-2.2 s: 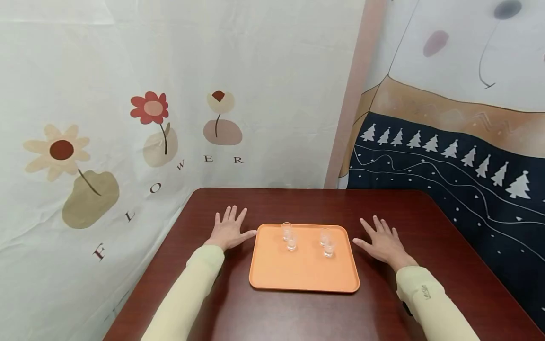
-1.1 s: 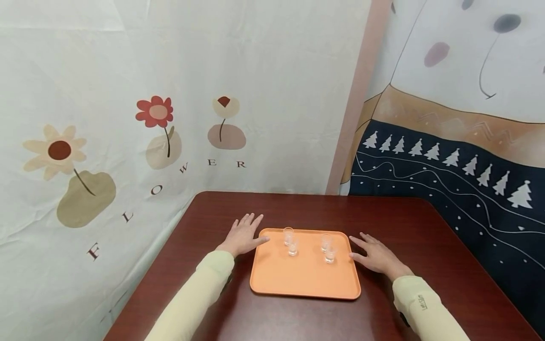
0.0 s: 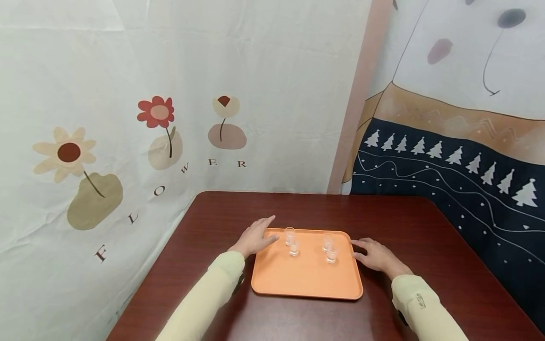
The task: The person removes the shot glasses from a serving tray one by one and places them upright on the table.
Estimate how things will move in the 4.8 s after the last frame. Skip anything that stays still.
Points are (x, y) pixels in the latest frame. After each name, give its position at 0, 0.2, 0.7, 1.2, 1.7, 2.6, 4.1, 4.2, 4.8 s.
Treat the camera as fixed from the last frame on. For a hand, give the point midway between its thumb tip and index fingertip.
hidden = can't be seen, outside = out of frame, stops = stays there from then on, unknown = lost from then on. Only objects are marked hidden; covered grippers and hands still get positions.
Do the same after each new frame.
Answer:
clear shot glass: (290, 237) (290, 237) (290, 237) (290, 236) (290, 236) (281, 231) (245, 223) stops
left hand: (269, 227) (271, 227) (276, 230) (281, 234) (282, 236) (274, 230) (236, 221) (236, 222) (231, 214)

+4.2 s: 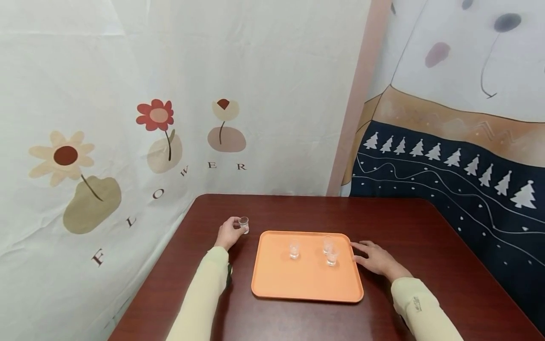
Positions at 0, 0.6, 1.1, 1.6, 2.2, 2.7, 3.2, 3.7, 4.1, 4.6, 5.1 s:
clear shot glass: (294, 251) (294, 251) (294, 251) (294, 251) (294, 251) (294, 251) (294, 251) (293, 251) (292, 250) (285, 239) (273, 234)
left hand: (236, 225) (231, 217) (239, 207) (255, 210) (270, 225) (279, 239) (285, 246) (287, 250) (285, 249) (278, 241) (265, 234)

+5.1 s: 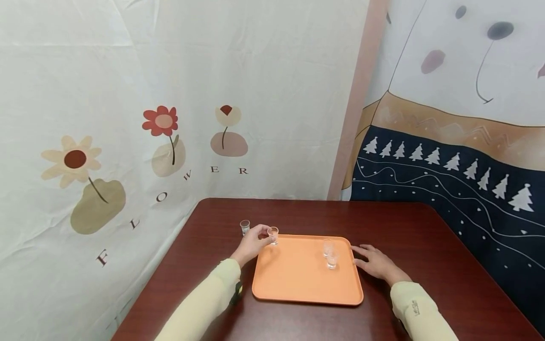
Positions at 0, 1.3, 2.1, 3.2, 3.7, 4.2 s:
clear shot glass: (273, 237) (243, 235) stops
left hand: (266, 236) (234, 234) (232, 233) (264, 222) (291, 227) (306, 237)

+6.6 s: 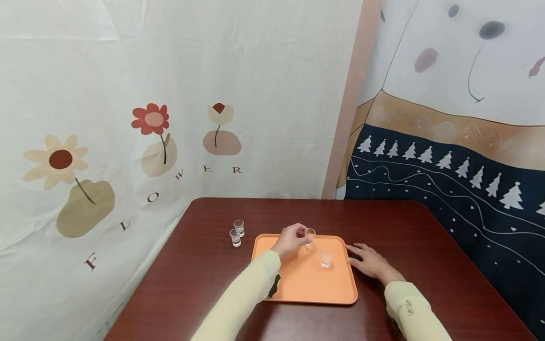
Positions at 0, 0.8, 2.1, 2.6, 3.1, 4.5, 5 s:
clear shot glass: (309, 239) (282, 234) (238, 244) (231, 247) stops
left hand: (303, 238) (276, 233) (230, 243) (223, 247) (222, 246) (270, 227) (295, 238)

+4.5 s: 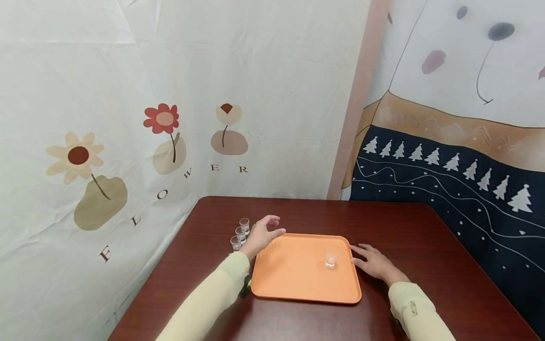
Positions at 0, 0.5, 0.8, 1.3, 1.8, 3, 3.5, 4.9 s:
clear shot glass: (330, 260) (330, 260) (330, 260) (330, 260) (330, 259) (309, 245) (292, 239) (237, 251)
left hand: (275, 225) (300, 236) (307, 243) (321, 253) (325, 258) (303, 245) (285, 240) (229, 249)

